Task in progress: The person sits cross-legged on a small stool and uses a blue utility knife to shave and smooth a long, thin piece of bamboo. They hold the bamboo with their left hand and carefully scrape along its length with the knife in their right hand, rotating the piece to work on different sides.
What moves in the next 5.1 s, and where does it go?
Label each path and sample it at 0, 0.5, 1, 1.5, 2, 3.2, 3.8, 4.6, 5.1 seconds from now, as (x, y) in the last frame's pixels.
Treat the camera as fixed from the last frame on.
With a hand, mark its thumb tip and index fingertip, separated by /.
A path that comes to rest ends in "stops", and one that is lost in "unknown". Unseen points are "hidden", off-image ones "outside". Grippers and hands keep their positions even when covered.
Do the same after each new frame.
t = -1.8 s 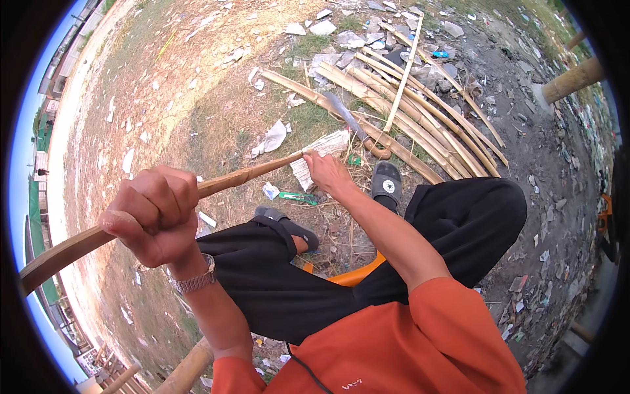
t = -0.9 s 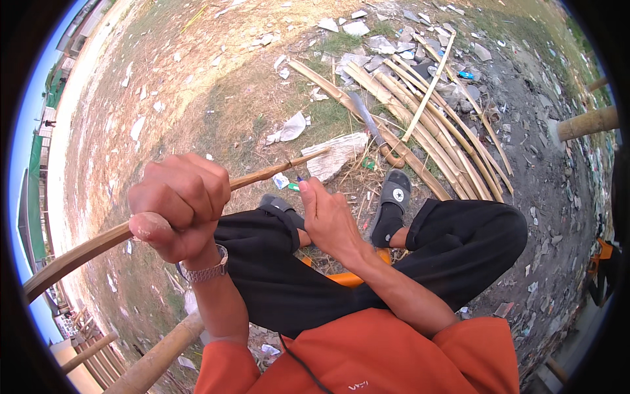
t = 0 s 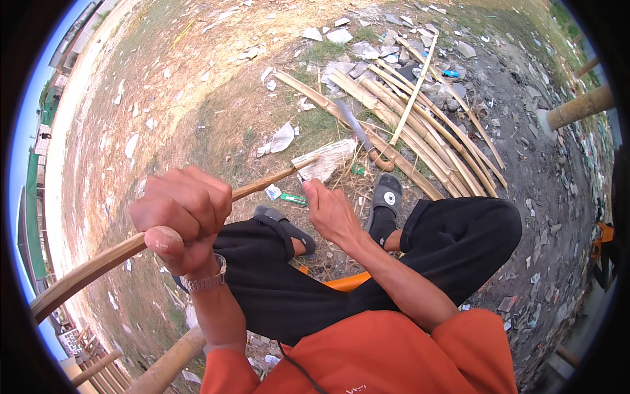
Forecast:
long split bamboo strip: (240, 192) (245, 193) (246, 187) (236, 183) (237, 197) (277, 223) (267, 220) (262, 218) (261, 212)
blue utility knife: (299, 176) (306, 163) (317, 161) (309, 163) (296, 166) (304, 183) (292, 189) (288, 187) (299, 176)
left hand: (143, 245)/(184, 238) (142, 228)/(185, 231) (141, 254)/(186, 242) (123, 252)/(173, 241) (155, 211)/(187, 233) (212, 249)/(222, 260) (196, 238)/(210, 254) (193, 234)/(208, 253) (186, 224)/(206, 247)
right hand: (309, 183)/(315, 193) (310, 167)/(318, 173) (320, 164)/(326, 171) (331, 166)/(337, 172) (301, 168)/(307, 196) (314, 188)/(316, 204) (302, 194)/(306, 211) (299, 195)/(304, 210) (310, 181)/(315, 201)

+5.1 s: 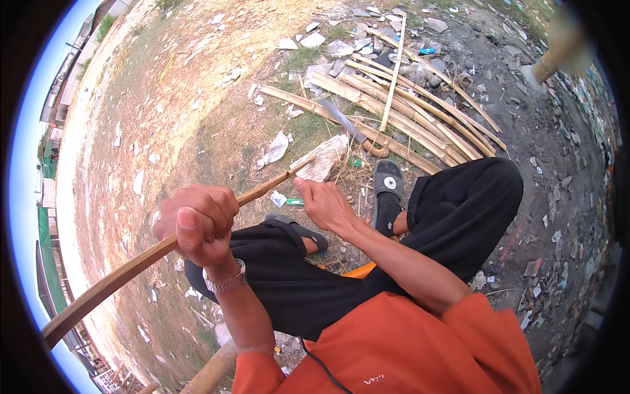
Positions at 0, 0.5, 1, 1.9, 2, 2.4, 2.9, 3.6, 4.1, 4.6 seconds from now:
long split bamboo strip: (245, 198) (239, 161) (226, 143) (206, 156) (200, 156) (194, 164) (216, 175) (223, 176) (220, 178) (228, 179)
blue utility knife: (293, 176) (308, 163) (320, 164) (313, 160) (315, 153) (289, 172) (272, 185) (277, 178) (286, 175) (306, 175)
left hand: (182, 211)/(206, 237) (174, 142)/(190, 189) (151, 133)/(175, 178) (130, 146)/(153, 180) (127, 143)/(150, 178) (111, 165)/(144, 161) (109, 211)/(162, 197) (114, 212)/(168, 197) (122, 217)/(174, 202) (121, 222)/(175, 206)
right hand: (303, 178)/(314, 197) (312, 162)/(317, 179) (322, 161)/(328, 174) (316, 158)/(325, 167) (311, 151)/(322, 157) (294, 177)/(301, 184) (276, 192)/(287, 195) (283, 184)/(297, 187) (291, 184)/(301, 184) (305, 181)/(315, 183)

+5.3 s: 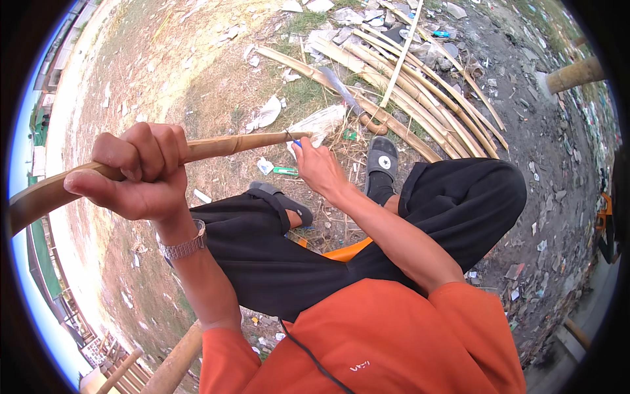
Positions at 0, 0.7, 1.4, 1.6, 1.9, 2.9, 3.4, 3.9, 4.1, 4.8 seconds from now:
long split bamboo strip: (200, 149) (200, 146) (187, 150) (194, 153) (194, 152) (193, 162) (220, 172) (212, 168) (197, 163) (185, 163)
blue utility knife: (295, 142) (306, 140) (304, 142) (306, 141) (312, 142) (279, 174) (296, 166) (291, 160) (279, 154) (291, 158)
left hand: (69, 193)/(127, 176) (70, 198)/(128, 173) (63, 207)/(114, 185) (65, 217)/(118, 189) (67, 219)/(117, 192) (84, 259)/(137, 209) (106, 289)/(159, 231) (101, 275)/(156, 223) (92, 255)/(145, 208) (88, 259)/(140, 212)
right hand: (294, 149)/(304, 151) (306, 145)/(315, 147) (307, 146)/(315, 146) (310, 143)/(318, 145) (315, 146)/(323, 148) (285, 190)/(293, 182) (297, 185)/(308, 180) (301, 173)/(308, 169) (289, 169)/(295, 160) (296, 169)/(310, 164)

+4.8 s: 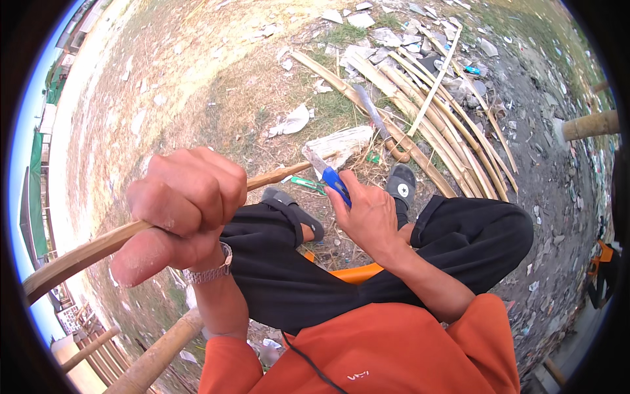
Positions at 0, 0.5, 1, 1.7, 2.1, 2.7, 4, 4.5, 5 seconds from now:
long split bamboo strip: (255, 182) (266, 189) (279, 192) (300, 203) (285, 187) (282, 187) (271, 187) (253, 193) (280, 196)
blue utility knife: (330, 177) (313, 180) (324, 177) (341, 173) (329, 177) (307, 177) (317, 178) (303, 174) (317, 169)
left hand: (116, 286)/(183, 227) (128, 307)/(192, 242) (139, 318)/(198, 246) (138, 294)/(204, 227) (129, 283)/(199, 224) (130, 287)/(196, 229) (145, 283)/(218, 228) (127, 249)/(197, 221) (147, 262)/(211, 220)
right hand: (334, 190)/(347, 186) (326, 186)/(331, 208) (330, 184)/(337, 206) (336, 177)/(344, 202) (330, 184)/(335, 210) (319, 187)/(326, 212) (325, 184)/(337, 210) (314, 178)/(328, 205) (323, 175)/(336, 201)

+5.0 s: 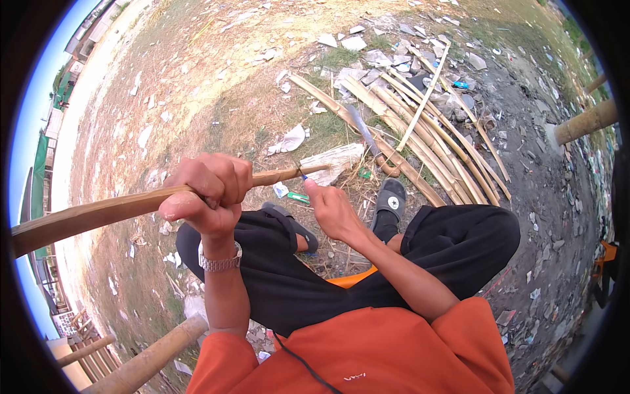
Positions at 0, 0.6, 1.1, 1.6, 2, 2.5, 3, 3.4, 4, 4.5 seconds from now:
long split bamboo strip: (259, 178) (258, 168) (254, 166) (268, 172) (250, 170) (245, 165) (239, 167) (253, 169) (237, 162) (154, 182)
blue utility knife: (303, 176) (315, 170) (312, 172) (330, 179) (321, 174) (320, 166) (326, 172) (329, 170) (345, 150) (297, 175)
left hand: (155, 213)/(207, 198) (155, 165)/(206, 170) (136, 193)/(194, 180) (144, 202)/(207, 184) (130, 207)/(188, 188) (129, 189)/(185, 177) (125, 194)/(182, 183) (133, 203)/(191, 187) (130, 185)/(184, 178) (148, 188)/(203, 185)
right hand: (308, 181)/(321, 206) (322, 176)/(328, 198) (320, 177)/(327, 203) (332, 176)/(339, 196) (326, 176)/(330, 198) (325, 168)/(329, 185) (331, 175)/(334, 193) (331, 173)/(338, 190) (343, 154)/(350, 165) (298, 181)/(312, 211)

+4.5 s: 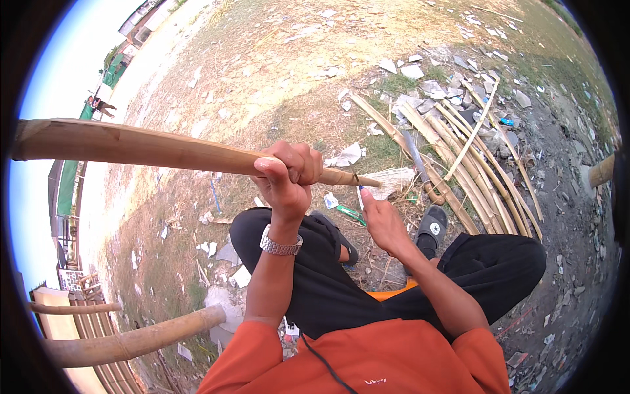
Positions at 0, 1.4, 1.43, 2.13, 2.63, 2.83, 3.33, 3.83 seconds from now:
long split bamboo strip: (248, 163) (258, 143) (258, 141) (254, 149) (256, 156) (246, 156) (326, 176) hidden
left hand: (247, 166)/(290, 176) (271, 151)/(303, 171) (271, 152)/(303, 171) (266, 155)/(298, 176) (264, 158)/(300, 176) (243, 159)/(288, 173) (228, 178)/(272, 182) unknown
right hand: (361, 192)/(367, 222) (372, 192)/(376, 222) (372, 191)/(377, 222) (369, 190)/(375, 217) (373, 193)/(379, 215) (370, 194)/(374, 213) (361, 200)/(365, 218) (362, 199)/(365, 218)

